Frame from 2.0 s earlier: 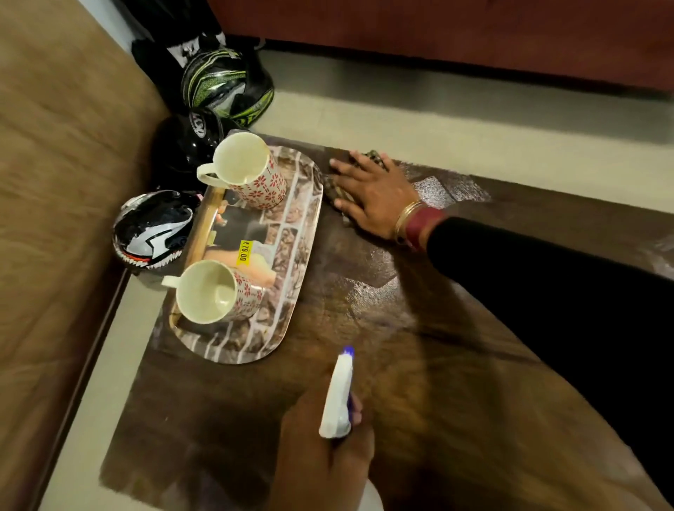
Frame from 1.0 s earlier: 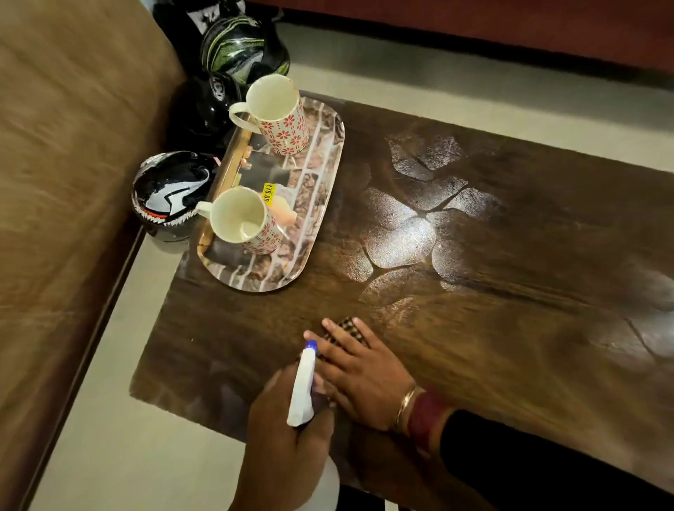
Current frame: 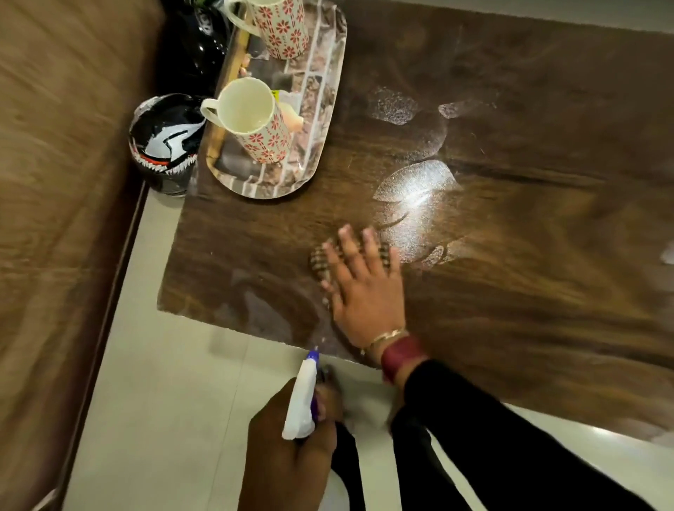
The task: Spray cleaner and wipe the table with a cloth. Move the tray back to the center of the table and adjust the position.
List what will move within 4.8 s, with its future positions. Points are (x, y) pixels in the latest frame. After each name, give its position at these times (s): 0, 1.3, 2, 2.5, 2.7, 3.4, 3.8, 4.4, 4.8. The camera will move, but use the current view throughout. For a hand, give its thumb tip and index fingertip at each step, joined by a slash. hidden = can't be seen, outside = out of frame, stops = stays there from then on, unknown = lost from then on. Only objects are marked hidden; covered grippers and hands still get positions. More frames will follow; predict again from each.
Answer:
white spray bottle with blue nozzle: (314, 448) (158, 398) (143, 381) (135, 387) (154, 372) (290, 273) (299, 272) stops
checkered cloth: (342, 261) (311, 216) (177, 184) (231, 304) (343, 265) (397, 272) (402, 272) (406, 284) (406, 284)
left hand: (330, 420)/(330, 409) (168, 344)/(170, 340) (141, 323)/(143, 318) (137, 328)/(136, 322) (161, 329)/(153, 303) (291, 257)/(292, 222) (314, 284)/(285, 210) (222, 234)/(221, 233) (248, 192)/(245, 196)
right hand: (334, 280)/(334, 242) (295, 221)/(336, 199) (182, 208)/(178, 172) (241, 325)/(219, 288) (339, 283)/(341, 244) (371, 290)/(396, 248) (373, 289)/(400, 251) (391, 153)/(406, 132) outside

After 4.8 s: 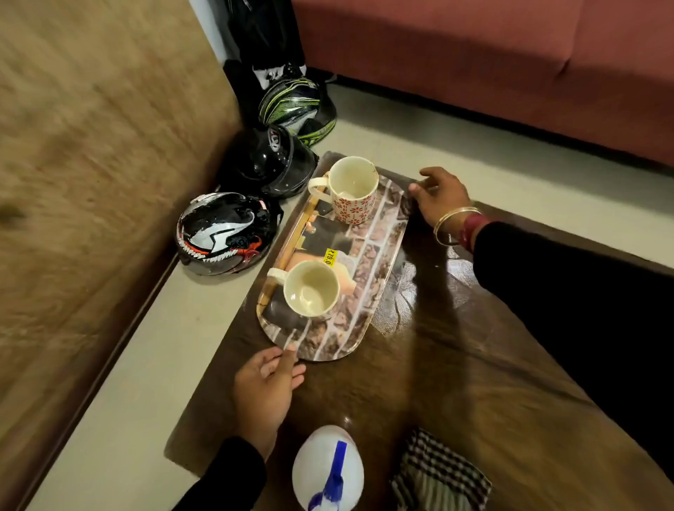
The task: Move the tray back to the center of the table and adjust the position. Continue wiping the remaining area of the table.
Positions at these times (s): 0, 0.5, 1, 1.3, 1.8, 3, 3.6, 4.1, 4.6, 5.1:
white spray bottle with blue nozzle: (329, 476) (329, 476) (329, 476) (329, 476) (329, 476) (329, 476) (329, 476) (329, 476) (324, 480) (266, 440)
checkered cloth: (440, 476) (440, 476) (440, 476) (440, 476) (440, 476) (440, 476) (440, 476) (442, 469) (433, 449) (434, 461)
printed serving tray: (334, 266) (336, 267) (388, 269) (478, 278) (627, 365) (589, 419) (616, 420) stops
cream mug with red flowers: (312, 289) (312, 290) (357, 272) (468, 276) outside (642, 442) (654, 447) stops
cream mug with red flowers: (353, 189) (358, 190) (465, 199) (622, 237) outside outside outside outside hidden hidden
left hand: (289, 349)/(284, 349) (293, 345)/(287, 344) (304, 317)/(304, 303) (381, 300)/(385, 288) (581, 380)/(589, 365) (575, 422)/(567, 390) (575, 465)/(551, 424) outside (354, 494)/(332, 433) (262, 369)/(257, 375)
right hand: (412, 186)/(418, 174) (397, 194)/(396, 189) (502, 228)/(502, 223) (658, 293)/(658, 286) outside outside outside (410, 510)/(411, 458) (403, 474)/(430, 425) (400, 465)/(430, 430)

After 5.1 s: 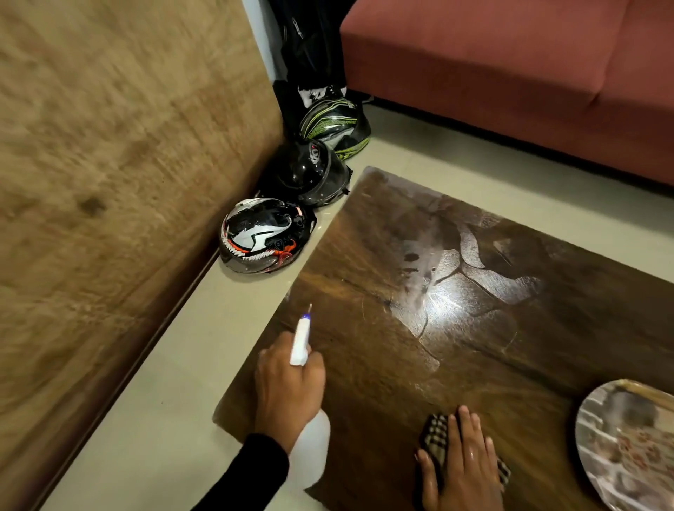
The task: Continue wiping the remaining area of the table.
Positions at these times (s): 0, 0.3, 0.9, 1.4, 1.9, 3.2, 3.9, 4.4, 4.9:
white spray bottle with blue nozzle: (305, 411) (292, 422) (275, 422) (314, 358) (351, 320) (336, 318) (326, 327) (332, 341) (331, 351)
checkered cloth: (453, 453) (444, 350) (286, 333) (402, 251) (483, 263) (400, 244) (352, 197) (365, 175) (469, 262)
left hand: (311, 345)/(307, 349) (294, 358)/(291, 365) (282, 358)/(270, 342) (324, 294)/(322, 300) (379, 255)/(371, 259) (349, 273)/(341, 270) (338, 278)/(336, 271) (344, 302)/(339, 298) (349, 309)/(344, 301)
right hand: (423, 448)/(450, 423) (423, 346)/(434, 319) (261, 374)/(246, 347) (386, 251)/(393, 227) (469, 258)/(489, 246) (393, 249)/(399, 225) (341, 201)/(344, 182) (353, 180)/(357, 165) (462, 270)/(472, 245)

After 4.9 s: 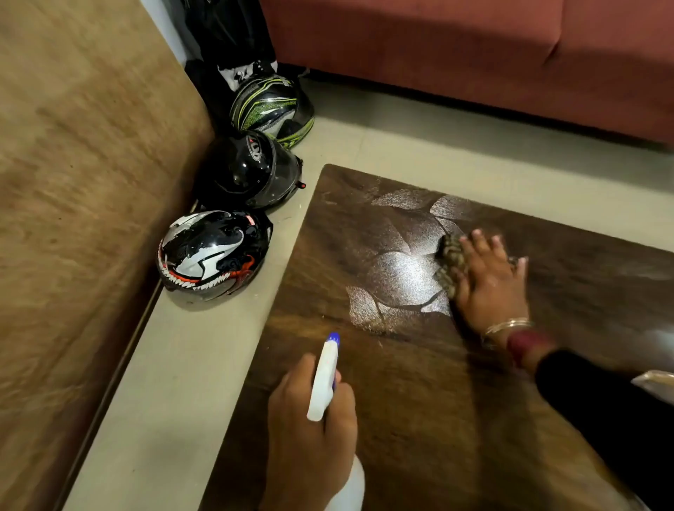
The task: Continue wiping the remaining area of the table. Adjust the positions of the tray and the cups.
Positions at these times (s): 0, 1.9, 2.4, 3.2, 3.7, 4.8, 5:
white spray bottle with blue nozzle: (333, 443) outside (340, 498) stops
checkered cloth: (463, 266) (448, 486) (452, 510) outside stops
printed serving tray: (657, 386) (657, 386) (657, 386) (657, 386) outside outside outside
left hand: (346, 382)/(339, 375) (363, 467)/(332, 431) (331, 502)/(316, 481) (673, 507)/(649, 481) (626, 467)/(624, 471) outside outside
right hand: (458, 277)/(462, 243) (421, 508)/(433, 460) outside/(471, 458) outside outside outside outside

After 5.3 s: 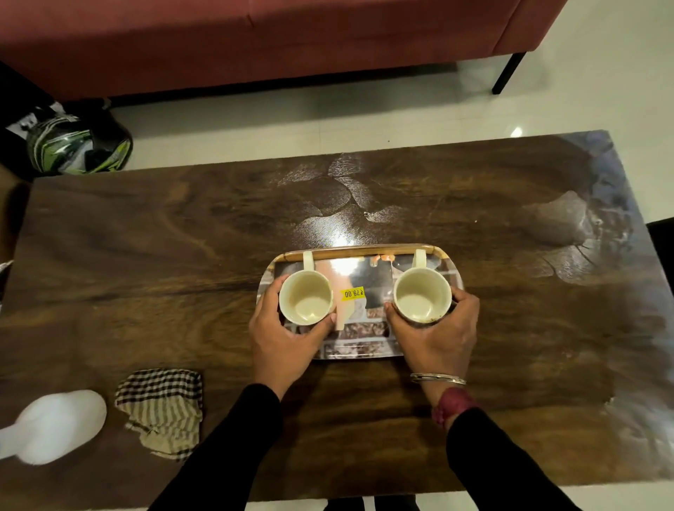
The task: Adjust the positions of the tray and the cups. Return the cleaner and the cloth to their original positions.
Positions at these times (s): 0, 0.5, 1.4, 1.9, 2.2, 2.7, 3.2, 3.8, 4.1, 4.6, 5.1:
white spray bottle with blue nozzle: (44, 430) (44, 430) (44, 430) (44, 430) (44, 430) (44, 430) (44, 430) (44, 430) (44, 430) (45, 427) (80, 421)
checkered cloth: (162, 411) (162, 411) (162, 411) (162, 411) (162, 411) (162, 411) (162, 411) (162, 411) (162, 411) (150, 402) (156, 392)
left hand: (333, 319)/(296, 279) (334, 322)/(294, 275) (275, 342)/(268, 333) (271, 342)/(264, 332) (270, 345)/(263, 335) (268, 346)/(260, 336) (268, 345)/(261, 335) (230, 361)/(222, 358) (139, 406)/(136, 418) (48, 426)/outside (52, 415)/(21, 420)
right hand: (387, 307)/(444, 289) (388, 309)/(444, 285) (456, 302)/(463, 282) (450, 300)/(460, 280) (449, 300)/(459, 280) (449, 301)/(459, 281) (450, 303)/(459, 283) (351, 368)/(366, 361) (207, 405)/(230, 378) (139, 441)/(160, 380) (160, 419)/(160, 378)

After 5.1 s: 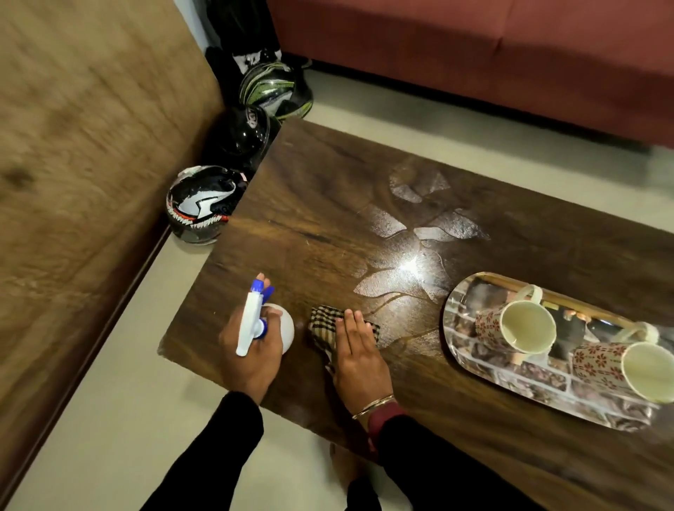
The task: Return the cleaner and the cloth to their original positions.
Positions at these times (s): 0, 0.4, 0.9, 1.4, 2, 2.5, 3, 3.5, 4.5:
white spray bottle with blue nozzle: (263, 327) (283, 323) (505, 235) outside hidden outside outside outside outside
checkered cloth: (337, 335) (376, 306) outside hidden hidden hidden outside outside outside
left hand: (278, 316)/(256, 308) (306, 322)/(285, 301) outside unknown
right hand: (337, 360)/(346, 325) (382, 361)/(388, 301) outside unknown

